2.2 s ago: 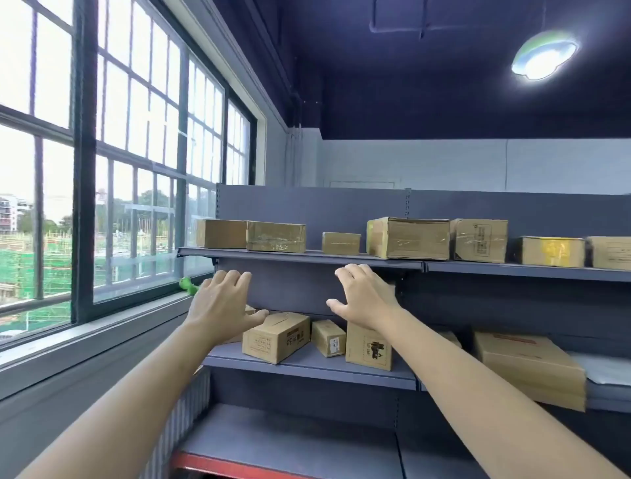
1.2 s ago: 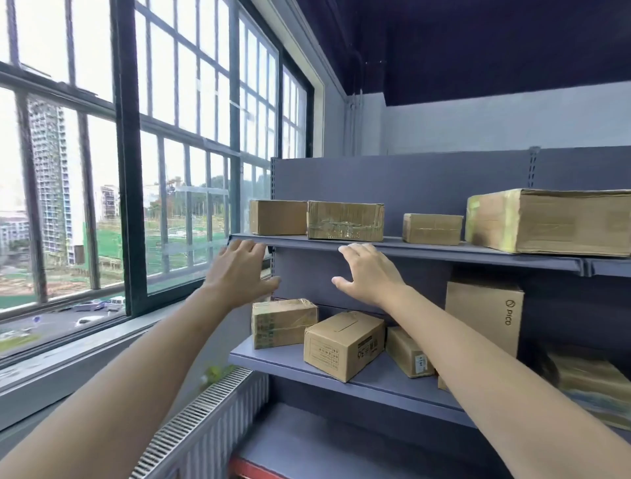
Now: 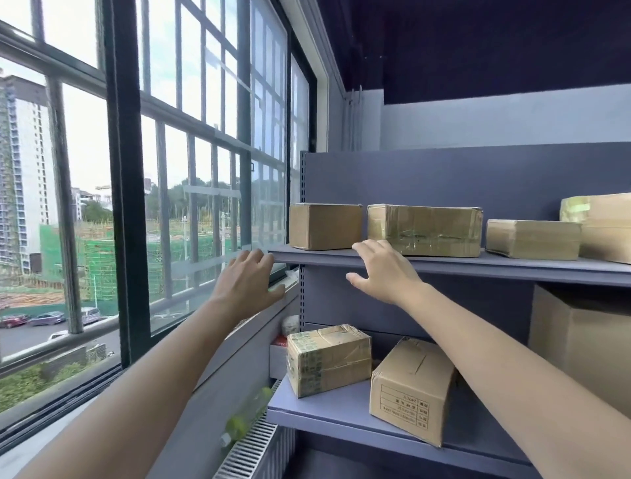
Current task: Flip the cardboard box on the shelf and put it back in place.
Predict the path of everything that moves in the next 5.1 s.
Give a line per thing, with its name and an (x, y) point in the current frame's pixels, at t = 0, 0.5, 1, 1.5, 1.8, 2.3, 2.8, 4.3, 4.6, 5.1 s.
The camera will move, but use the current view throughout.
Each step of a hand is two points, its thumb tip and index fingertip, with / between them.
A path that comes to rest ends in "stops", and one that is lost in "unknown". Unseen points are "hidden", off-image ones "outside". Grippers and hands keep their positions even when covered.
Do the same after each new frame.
small oblong box with yellow-marked label: (325, 226) (325, 226) (325, 226) (325, 226) (325, 226) (320, 227) (295, 213) (314, 213) (310, 196) (334, 206)
left hand: (285, 281)/(270, 256) (295, 255)/(283, 235) (294, 237)/(282, 220) (310, 228)/(293, 207) (317, 226)/(290, 199) (312, 228)/(287, 206) (269, 214)/(263, 211) (288, 208)/(282, 198) (303, 199)/(301, 195) (314, 232)/(311, 200)
right hand: (346, 269)/(353, 242) (342, 252)/(346, 232) (332, 237)/(337, 218) (332, 234)/(344, 221) (332, 237)/(346, 225) (330, 238)/(343, 227) (315, 236)/(340, 201) (330, 219)/(352, 216) (312, 234)/(339, 207) (325, 227)/(339, 216)

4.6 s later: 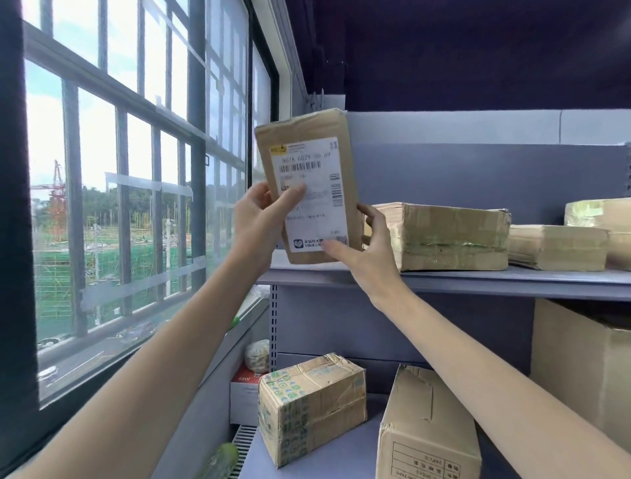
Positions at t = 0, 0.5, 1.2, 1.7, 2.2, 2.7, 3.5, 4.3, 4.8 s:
small oblong box with yellow-marked label: (310, 187) (342, 202) (346, 208) (314, 229) (312, 240) (302, 237) (316, 236) stops
medium taped box with red-and-green-marked label: (440, 237) (440, 237) (440, 237) (440, 237) (440, 237) (440, 237) (440, 237) (456, 229) (499, 218)
left hand: (301, 188)/(298, 182) (316, 239)/(310, 191) (301, 219)/(292, 211) (289, 221)/(274, 192) (286, 244)/(275, 198) (284, 247)/(274, 202) (344, 232)/(334, 192) (419, 236)/(401, 243) (448, 203)/(430, 179)
right hand: (318, 242)/(350, 204) (332, 231)/(346, 216) (359, 205)/(398, 178) (338, 246)/(365, 210) (336, 255)/(365, 199) (325, 251)/(332, 203) (402, 216)/(415, 175) (494, 240)/(507, 223) (557, 184)/(580, 149)

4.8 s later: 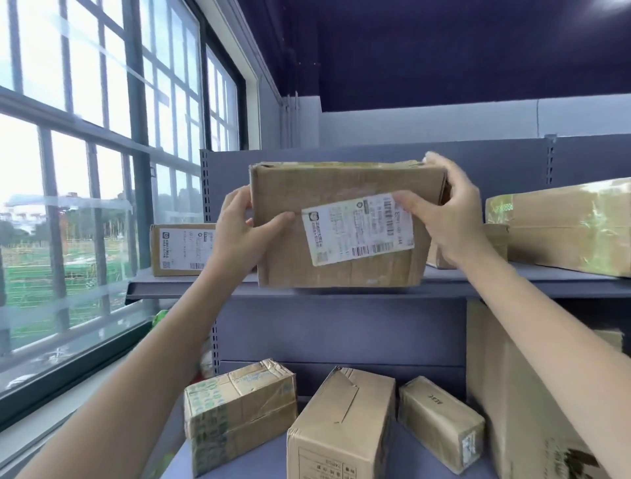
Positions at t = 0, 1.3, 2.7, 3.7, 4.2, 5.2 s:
medium taped box with red-and-green-marked label: (345, 225) (331, 231) (325, 227) (348, 236) (341, 231) (329, 230)
left hand: (294, 213)/(278, 190) (276, 230)/(253, 224) (284, 230)/(285, 214) (297, 224)/(269, 208) (304, 256)/(259, 210) (299, 251)/(269, 216)
right hand: (394, 190)/(423, 153) (404, 178)/(443, 137) (363, 232)/(383, 181) (400, 201)/(430, 154) (375, 255)/(422, 200) (366, 253)/(395, 208)

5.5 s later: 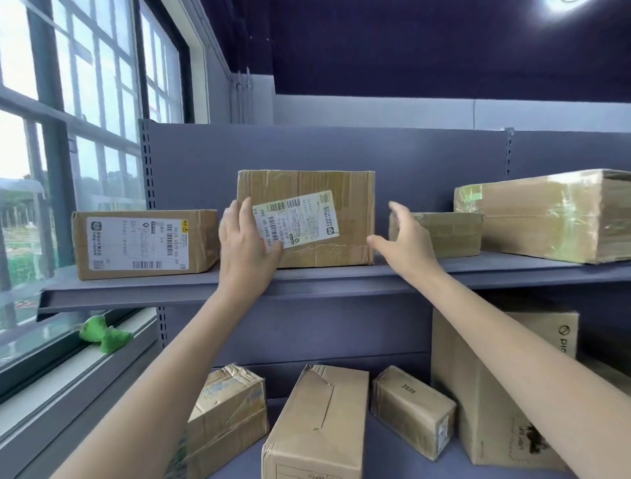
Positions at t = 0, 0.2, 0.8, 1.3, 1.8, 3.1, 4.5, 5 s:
small box with blue-marked label: (441, 234) (441, 234) (441, 234) (446, 234) (459, 219) (516, 188) (521, 224) (470, 232)
left hand: (275, 238)/(243, 197) (297, 237)/(274, 196) (421, 240)/(396, 211) (424, 240)/(426, 244) (458, 216)/(454, 206) (523, 194)/(482, 182) (508, 227)/(503, 203) (450, 235)/(434, 224)
right hand: (369, 233)/(390, 199) (418, 236)/(437, 205) (491, 241)/(500, 215) (479, 232)/(484, 227) (489, 226)/(503, 186) (563, 197)/(550, 196) (553, 200)/(542, 178) (495, 206)/(486, 187)

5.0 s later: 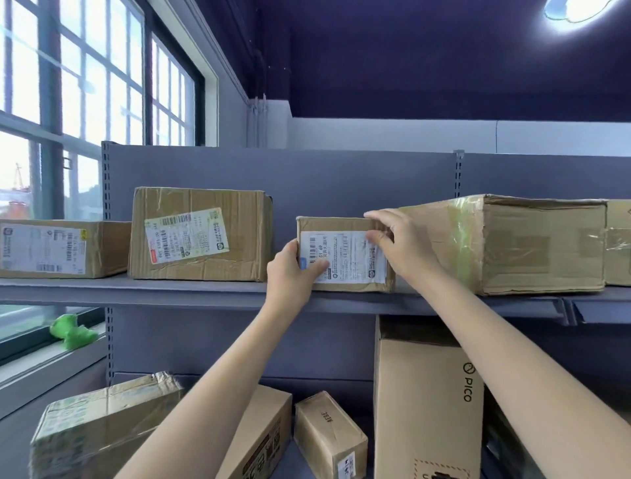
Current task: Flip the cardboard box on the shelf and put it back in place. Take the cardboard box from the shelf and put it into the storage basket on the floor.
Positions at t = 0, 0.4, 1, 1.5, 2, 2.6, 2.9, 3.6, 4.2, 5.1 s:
large box with yellow-green tape and handwriting: (505, 244) (505, 244) (505, 244) (505, 244) (505, 244) (511, 246) (532, 209) (622, 164) (628, 135) outside
left hand: (324, 257)/(314, 245) (329, 257)/(318, 204) (329, 254)/(323, 224) (339, 242)/(332, 207) (451, 243)/(427, 205) (489, 279)/(465, 270) (530, 258)/(492, 219) outside (555, 217)/(532, 220) (562, 203)/(551, 208)
right hand: (368, 230)/(365, 210) (360, 234)/(359, 217) (358, 234)/(356, 217) (378, 235)/(374, 204) (561, 213)/(550, 188) (591, 272)/(591, 254) (625, 248)/outside outside outside outside

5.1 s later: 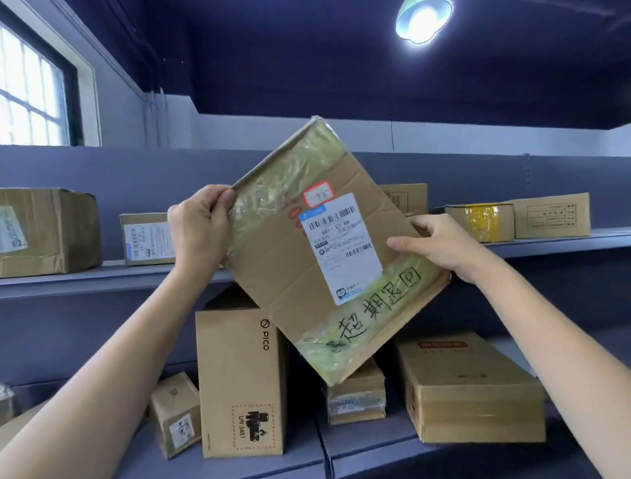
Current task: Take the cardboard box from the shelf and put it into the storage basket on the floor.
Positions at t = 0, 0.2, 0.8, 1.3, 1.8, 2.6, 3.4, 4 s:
large box with yellow-green tape and handwriting: (330, 252) (342, 271) (358, 262) (318, 249) (330, 307) (449, 440) outside outside
left hand: (224, 187)/(233, 191) (273, 181)/(274, 185) (312, 241)/(257, 211) (258, 267)/(267, 259) (273, 326)/(271, 311) (406, 462)/(397, 431) outside outside
right hand: (380, 244)/(382, 230) (373, 235)/(379, 234) (429, 234)/(421, 253) (359, 284)/(375, 228) (367, 341)/(380, 294) outside/(510, 449) outside outside

